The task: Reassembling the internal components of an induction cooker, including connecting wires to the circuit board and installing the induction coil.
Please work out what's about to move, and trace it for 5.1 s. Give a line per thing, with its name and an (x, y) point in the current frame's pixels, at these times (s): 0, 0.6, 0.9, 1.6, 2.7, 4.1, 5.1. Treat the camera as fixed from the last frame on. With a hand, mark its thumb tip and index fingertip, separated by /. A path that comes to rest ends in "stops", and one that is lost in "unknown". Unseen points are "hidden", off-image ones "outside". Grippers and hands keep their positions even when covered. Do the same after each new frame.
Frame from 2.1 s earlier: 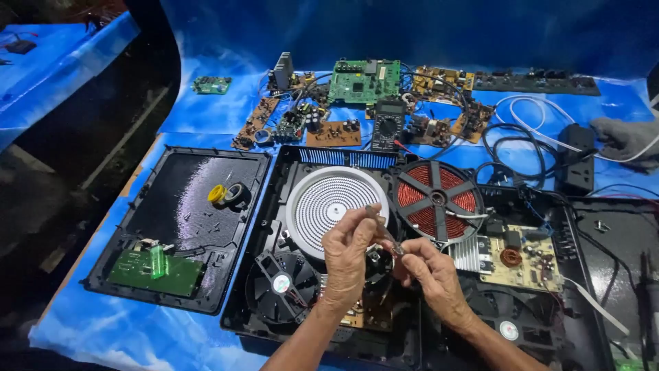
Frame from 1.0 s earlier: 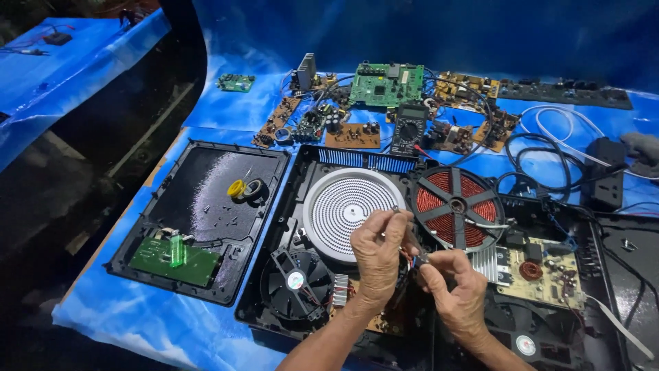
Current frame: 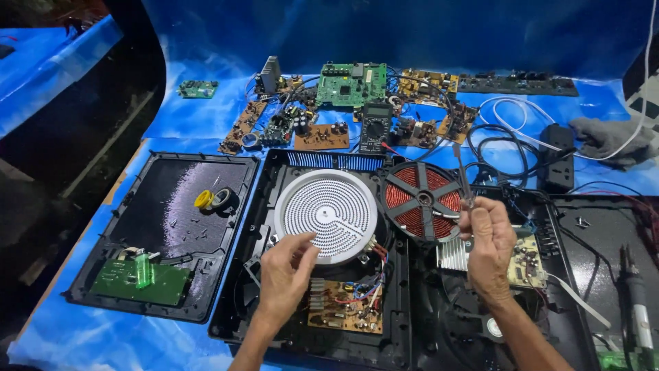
copper induction coil in black frame: (424, 199) (424, 199) (429, 200) (425, 199) (431, 185) (430, 191) (425, 195)
thin screwdriver: (464, 185) (481, 179) (491, 165) (471, 169) (503, 167) (496, 186) (442, 195)
left hand: (314, 248)/(315, 235) (386, 245)/(384, 233) (397, 219)/(385, 187) (397, 197)/(389, 166) (404, 172)/(405, 168) (407, 190)/(394, 172) (403, 199)/(389, 177)
right hand: (479, 209)/(466, 205) (472, 195)/(473, 199) (486, 181)/(491, 182) (457, 186)/(458, 189) (487, 184)/(487, 186) (487, 200)/(490, 209) (425, 208)/(431, 216)

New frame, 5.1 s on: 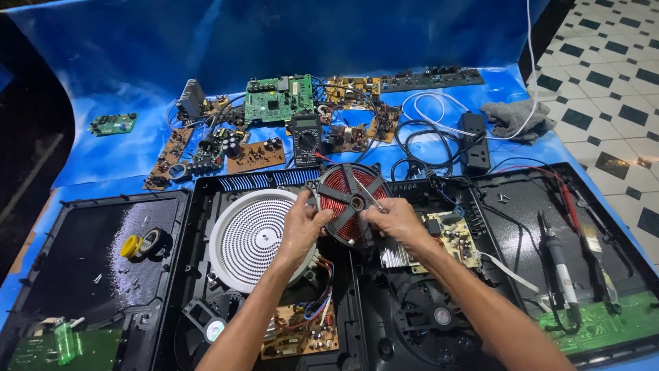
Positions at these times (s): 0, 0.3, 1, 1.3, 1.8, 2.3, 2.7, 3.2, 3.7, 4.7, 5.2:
thin screwdriver: (373, 199) (384, 190) (397, 185) (386, 187) (376, 190) (373, 197) (368, 200) (388, 190) (358, 209) (356, 204) (355, 205)
small metal wire terminal: hidden hidden hidden (362, 217) (354, 213) (345, 219) (337, 215) (325, 212) stops
left hand: (333, 211)/(319, 190) (328, 209)/(312, 189) (327, 231)/(327, 214) (363, 233)/(360, 213) (355, 225)/(354, 217) (346, 226)/(348, 218) (336, 219)/(336, 212) (327, 215)/(330, 207) stops
right hand: (359, 215)/(366, 221) (372, 207)/(376, 209) (375, 207)/(382, 204) (364, 211)/(371, 203) (356, 205)/(359, 201) (351, 214)/(356, 206) (355, 216)/(353, 210) (365, 206)/(367, 197) (351, 223)/(345, 218) (343, 219)/(344, 213) (340, 217)/(342, 214)

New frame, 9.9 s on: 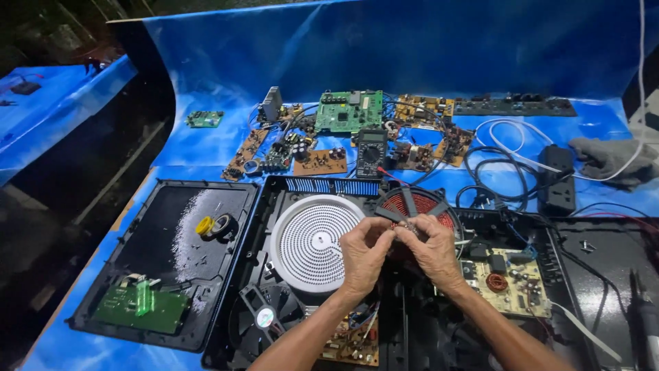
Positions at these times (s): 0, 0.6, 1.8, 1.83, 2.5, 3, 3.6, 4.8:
thin screwdriver: (408, 224) (413, 215) (432, 221) (432, 221) (435, 217) (435, 215) (439, 212) (441, 214)
right hand: (395, 228)/(400, 227) (401, 224)/(405, 223) (411, 230)/(417, 223) (411, 230)/(417, 223) (405, 228)/(413, 221) (404, 228)/(412, 223) (406, 227)/(416, 223) (407, 229)/(423, 225)

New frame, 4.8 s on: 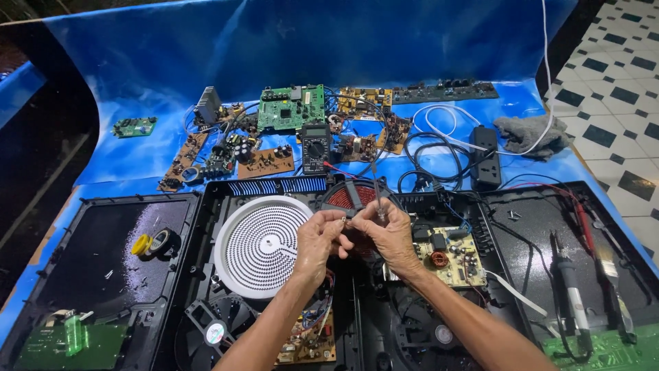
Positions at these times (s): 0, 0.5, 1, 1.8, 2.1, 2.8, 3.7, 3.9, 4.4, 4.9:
thin screwdriver: (379, 202) (377, 204) (378, 204) (371, 200) (371, 209) (369, 216) (382, 222) (381, 234) (385, 241) (385, 241)
right hand: (349, 220)/(364, 214) (353, 222)/(364, 217) (352, 222)/(364, 218) (349, 224)/(360, 217) (351, 227)/(361, 220) (356, 229)/(356, 220) (371, 222)/(370, 224) (383, 242)/(381, 236) (386, 247)/(389, 239) (384, 247)/(388, 238)

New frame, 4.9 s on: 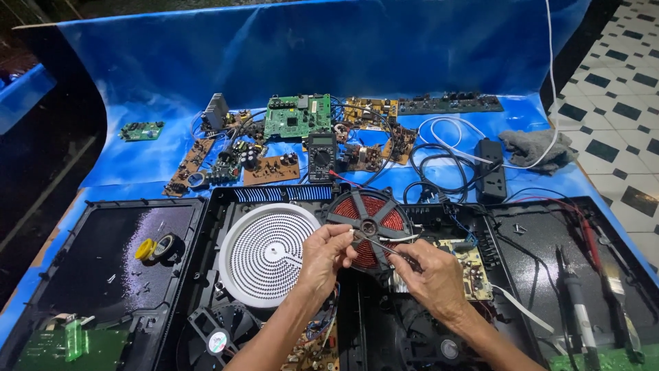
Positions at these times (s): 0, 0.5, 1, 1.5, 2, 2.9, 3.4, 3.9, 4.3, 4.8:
thin screwdriver: (393, 251) (393, 251) (391, 249) (389, 246) (389, 246) (374, 227) (366, 225) (352, 227) (361, 223) (366, 226)
right hand: (392, 258)/(396, 248) (393, 257)/(399, 250) (390, 258)/(401, 251) (394, 253)/(403, 247) (393, 253)/(403, 250) (358, 238)/(359, 228) (361, 231)/(360, 227) (360, 236)/(362, 232) stops

